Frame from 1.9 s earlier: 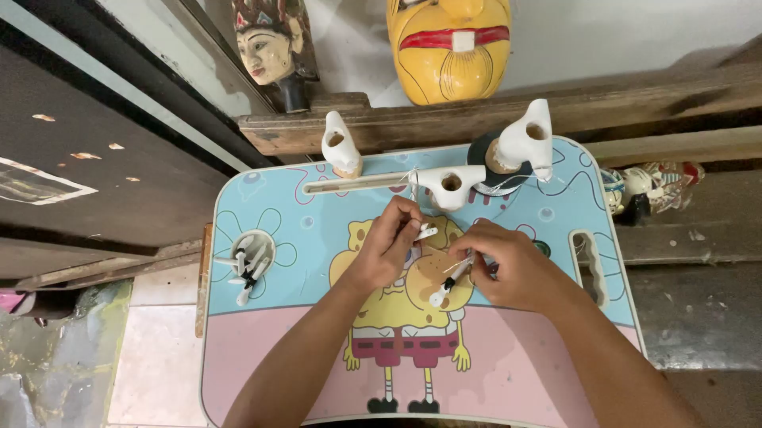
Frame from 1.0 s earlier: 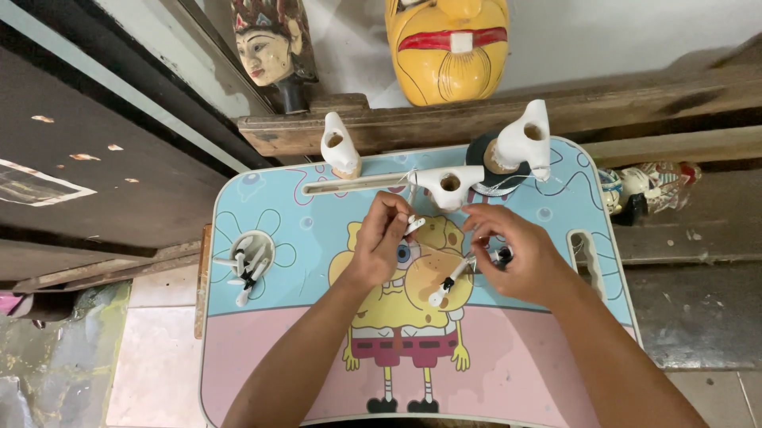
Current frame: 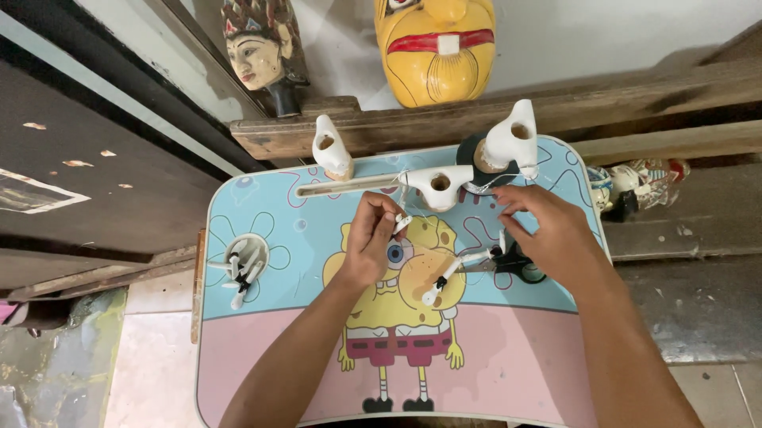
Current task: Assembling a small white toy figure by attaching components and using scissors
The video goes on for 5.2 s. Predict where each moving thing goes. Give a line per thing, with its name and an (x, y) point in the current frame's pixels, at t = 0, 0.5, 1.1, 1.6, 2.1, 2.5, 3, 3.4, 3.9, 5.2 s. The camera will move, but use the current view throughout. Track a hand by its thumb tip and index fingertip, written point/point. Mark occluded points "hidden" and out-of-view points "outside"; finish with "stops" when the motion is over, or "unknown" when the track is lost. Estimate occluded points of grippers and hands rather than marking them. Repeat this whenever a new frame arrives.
white jointed puppet arm: (401, 222) (400, 222) (403, 224) (408, 227) (406, 230) (410, 242) stops
thin white string: (500, 178) (500, 178) (505, 178) (507, 179) (499, 190) (494, 189) (495, 189) (494, 188) (498, 187) (503, 199)
left hand: (388, 214)/(394, 216) (387, 213)/(393, 215) (389, 215)/(395, 217) (393, 218)/(398, 221) (394, 221)/(399, 222) (401, 229)/(403, 233) stops
right hand: (505, 219)/(495, 192) (509, 215)/(499, 188) (527, 195)/(519, 188) (535, 193)/(531, 190) (529, 192)/(520, 189) (518, 190)/(515, 188) (523, 185)/(522, 184) (520, 191)/(517, 191) (522, 195)/(524, 195) (514, 207)/(505, 205)

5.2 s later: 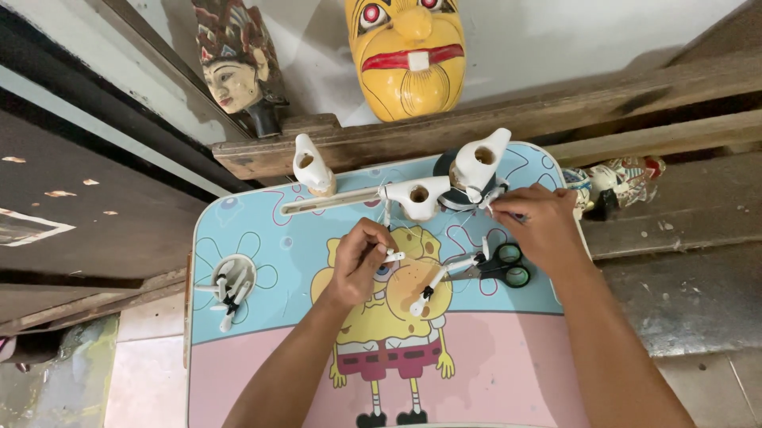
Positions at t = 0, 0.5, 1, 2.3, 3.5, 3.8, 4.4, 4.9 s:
white jointed puppet arm: (394, 256) (393, 258) (395, 260) (400, 242) (425, 264) (419, 256) (424, 261) (426, 265)
thin white string: (482, 207) (478, 204) (473, 206) (484, 196) (499, 227) (499, 223) (497, 223) (498, 216)
left hand: (384, 245)/(388, 247) (384, 246)/(386, 249) (385, 249)/(387, 252) (378, 238)/(380, 243) (411, 254)/(410, 256) (403, 256)/(406, 260) (395, 249)/(402, 258) (398, 249)/(401, 251)
right hand: (494, 214)/(485, 212) (485, 203)/(480, 204) (476, 207)/(472, 214) (506, 190)/(506, 188) (514, 210)/(516, 205) (518, 206)/(516, 200) (518, 207)/(514, 201) (520, 201)/(515, 194)

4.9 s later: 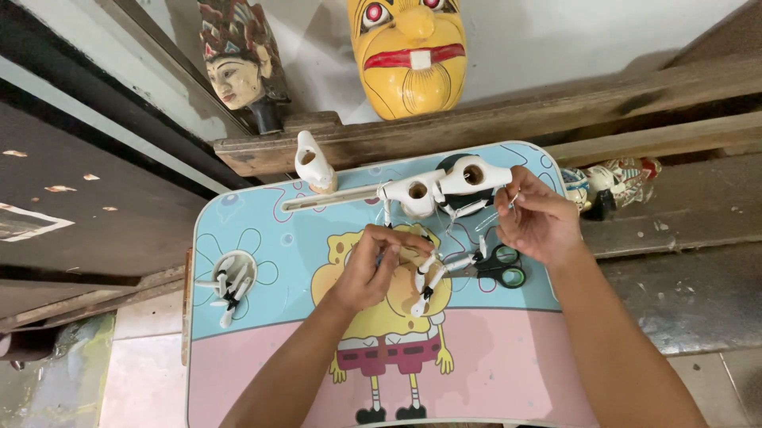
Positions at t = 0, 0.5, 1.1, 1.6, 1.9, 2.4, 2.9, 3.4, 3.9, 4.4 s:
white jointed puppet arm: (426, 262) (430, 256) (434, 255) (428, 258) (428, 258) (426, 257) (420, 245) (412, 238) (422, 236) (437, 239)
thin white string: (498, 214) (479, 230) (493, 226) hidden hidden hidden (465, 226) (468, 226) (474, 208) (491, 215)
left hand: (398, 245)/(402, 247) (403, 241)/(406, 240) (408, 246)/(408, 243) (403, 243)/(405, 241) (402, 242)/(403, 240) (400, 241)/(401, 239) (382, 235)/(387, 235) (368, 233)/(376, 232) (376, 243)/(383, 245) (397, 250)/(399, 256)
right hand: (519, 199)/(515, 193) (494, 236)/(482, 224) (510, 249)/(473, 220) (530, 201)/(512, 192) (525, 192)/(530, 172) (475, 269)/(465, 233) (482, 236)/(475, 232) (489, 234)/(482, 231) (499, 206)/(492, 200) (516, 211)/(520, 208)

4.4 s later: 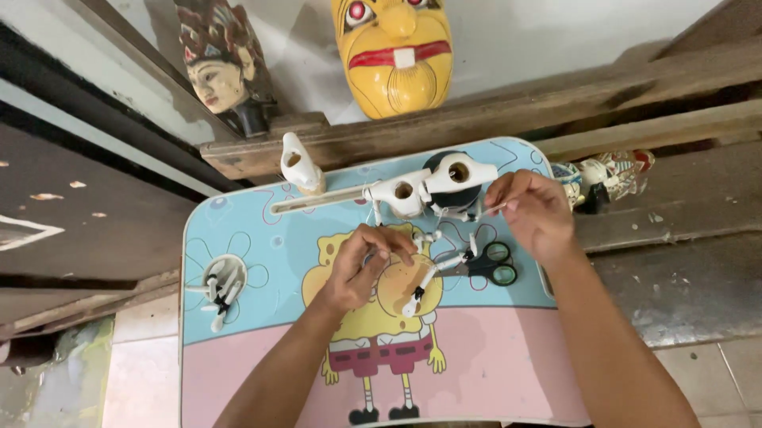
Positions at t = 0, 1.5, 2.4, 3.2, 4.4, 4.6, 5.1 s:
white jointed puppet arm: (426, 238) (441, 244) (451, 239) (449, 238) (450, 232) (453, 229) (454, 225)
thin white string: (481, 213) (426, 247) (428, 230) (430, 242) (424, 241) (425, 240) (429, 228)
left hand: (387, 250)/(388, 256) (400, 249)/(403, 251) (369, 230)/(372, 232) (380, 236)/(385, 236) (393, 250)/(394, 256) (395, 253)/(394, 259) (397, 241)/(400, 242)
right hand: (507, 207)/(511, 205) (465, 233)/(453, 224) (449, 232)/(453, 222) (445, 241)/(447, 231) (453, 236)/(449, 227) (455, 234)/(452, 223) (463, 225)/(456, 211)

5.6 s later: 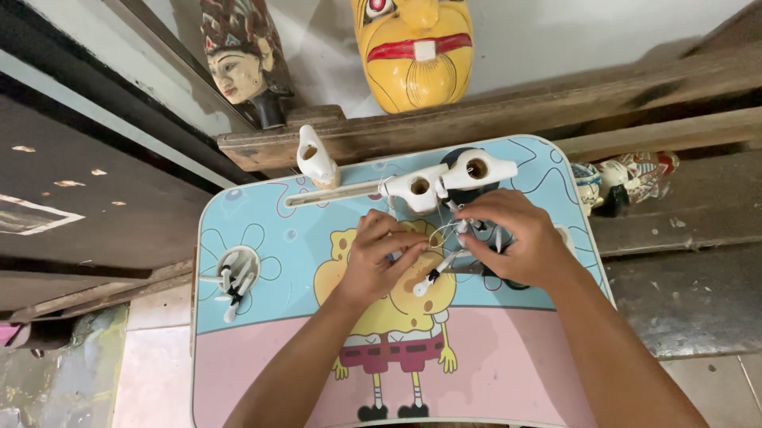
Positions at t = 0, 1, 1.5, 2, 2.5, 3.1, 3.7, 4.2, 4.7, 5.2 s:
white jointed puppet arm: (462, 227) (458, 240) (456, 241) (457, 232) (456, 232) (457, 234) (456, 234) (454, 234) (455, 227) (458, 223)
left hand: (425, 243)/(429, 239) (432, 249)/(436, 244) (439, 253)/(431, 253) (434, 247)/(434, 247) (432, 250)/(431, 252) (428, 252)/(427, 247) (427, 245)/(427, 244) (426, 242)/(422, 240) (427, 242)/(427, 241) (429, 248)/(427, 249)
right hand: (463, 233)/(457, 215) (458, 229)/(449, 224) (456, 234)/(450, 228) (463, 233)/(449, 209) (456, 234)/(451, 226) (458, 237)/(454, 232) (458, 241)/(450, 230) (457, 241)/(453, 235) (453, 241)/(454, 240) (441, 245)/(436, 236)

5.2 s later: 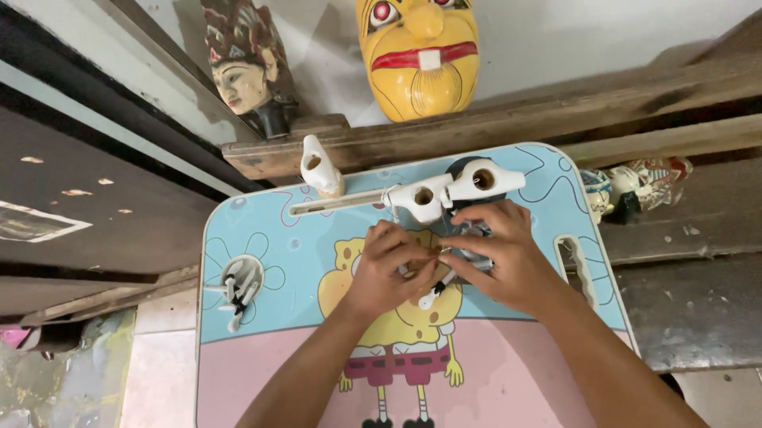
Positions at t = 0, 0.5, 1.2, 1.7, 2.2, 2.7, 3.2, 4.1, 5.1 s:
black-handled scissors: (496, 283) (496, 283) (496, 283) (496, 283) (496, 283) (496, 283) (496, 283) (496, 283) (520, 291)
right hand: (448, 256)/(444, 247) (454, 252)/(450, 250) (476, 253)/(494, 275) (458, 258)/(451, 225) (476, 231)/(471, 229) (544, 251)/(535, 245) (483, 239)/(471, 228) (479, 240)/(472, 222) (553, 298)/(529, 280)

